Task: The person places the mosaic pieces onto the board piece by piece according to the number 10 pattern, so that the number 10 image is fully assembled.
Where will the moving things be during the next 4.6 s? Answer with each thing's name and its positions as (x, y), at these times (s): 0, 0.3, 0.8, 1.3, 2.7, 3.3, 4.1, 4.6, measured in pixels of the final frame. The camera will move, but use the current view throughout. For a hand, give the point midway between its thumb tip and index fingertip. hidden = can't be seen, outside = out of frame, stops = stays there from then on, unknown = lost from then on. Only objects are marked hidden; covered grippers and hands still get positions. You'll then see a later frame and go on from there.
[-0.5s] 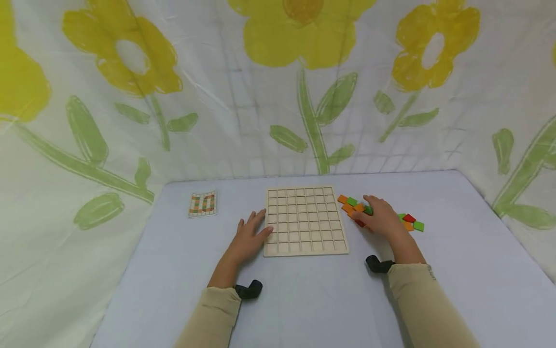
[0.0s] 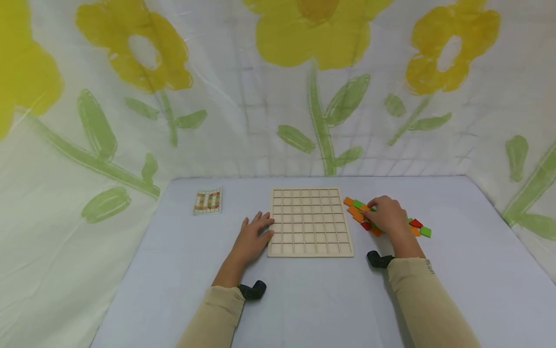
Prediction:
orange square tile: (365, 208) (348, 202) (318, 201) stops
green square tile: (358, 204) hidden hidden hidden (358, 203) (341, 201) (327, 209) (327, 209)
right hand: (362, 211) (344, 203) (314, 200) (320, 194) (354, 203) (336, 202) (321, 208) (351, 202)

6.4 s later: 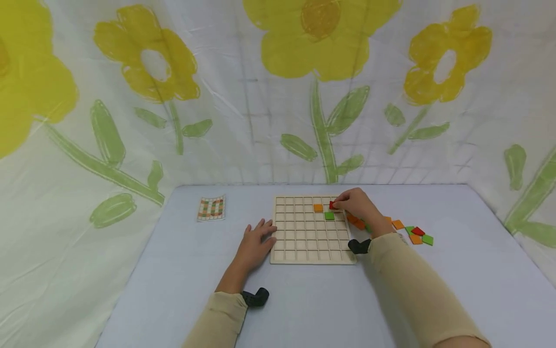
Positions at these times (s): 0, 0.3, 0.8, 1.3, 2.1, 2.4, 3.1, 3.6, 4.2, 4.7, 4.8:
orange square tile: (352, 218) hidden hidden hidden (353, 218) (353, 219) (352, 218) (352, 221) (333, 218) (330, 222) (329, 222)
right hand: (330, 205) (326, 207) (325, 207) (327, 205) (350, 219) (352, 220) (350, 218) (349, 221) (331, 220) (326, 224) (327, 223)

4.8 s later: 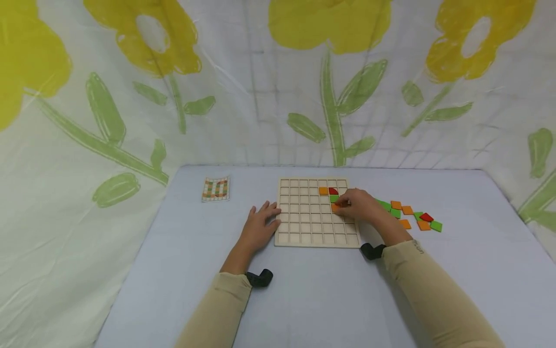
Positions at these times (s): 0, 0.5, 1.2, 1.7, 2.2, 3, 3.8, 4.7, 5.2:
green square tile: hidden (381, 212) (381, 211) (370, 210) (341, 217) stops
right hand: (333, 209) (371, 195) (374, 212) (366, 211) (338, 215) (335, 217) (362, 208) (378, 214) (377, 214)

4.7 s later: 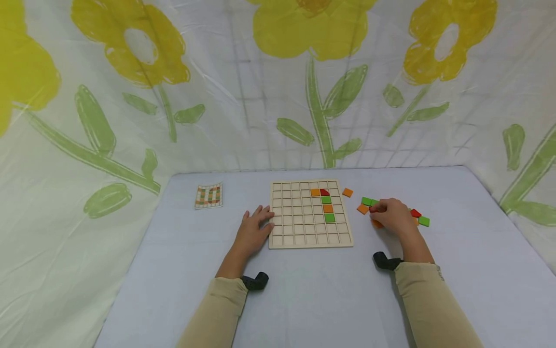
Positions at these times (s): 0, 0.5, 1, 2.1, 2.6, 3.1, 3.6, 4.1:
red quarter-circle tile: hidden (370, 210) (372, 211) (330, 226) stops
right hand: (368, 213) (367, 213) (367, 213) (329, 223) (330, 226) (333, 220) (371, 208) (375, 222)

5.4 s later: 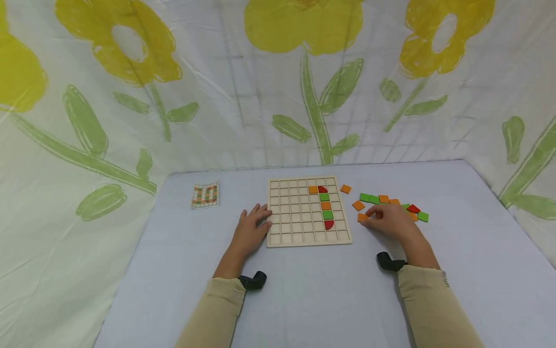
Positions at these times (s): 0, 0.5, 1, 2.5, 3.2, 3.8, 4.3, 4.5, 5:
orange square tile: (362, 218) (360, 218) (320, 224) stops
red quarter-circle tile: (382, 215) (382, 215) (382, 215) hidden (377, 215) (342, 217) (311, 224) stops
right hand: (361, 220) (357, 218) (318, 228) (360, 212) (371, 218) (338, 217) (308, 221) (304, 222) (301, 227)

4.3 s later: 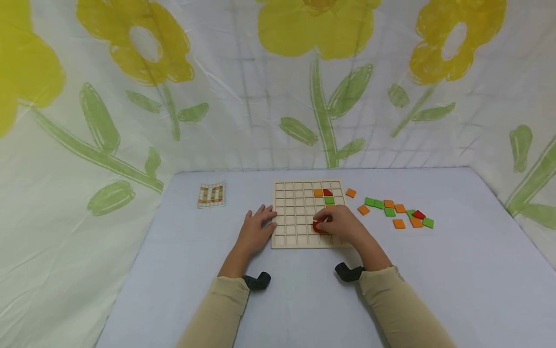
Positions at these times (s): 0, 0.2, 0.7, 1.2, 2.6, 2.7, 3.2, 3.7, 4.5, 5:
right hand: (313, 223) (309, 224) (306, 229) (306, 229) (354, 214) (359, 212) (361, 211) (362, 209) (366, 203) (367, 202)

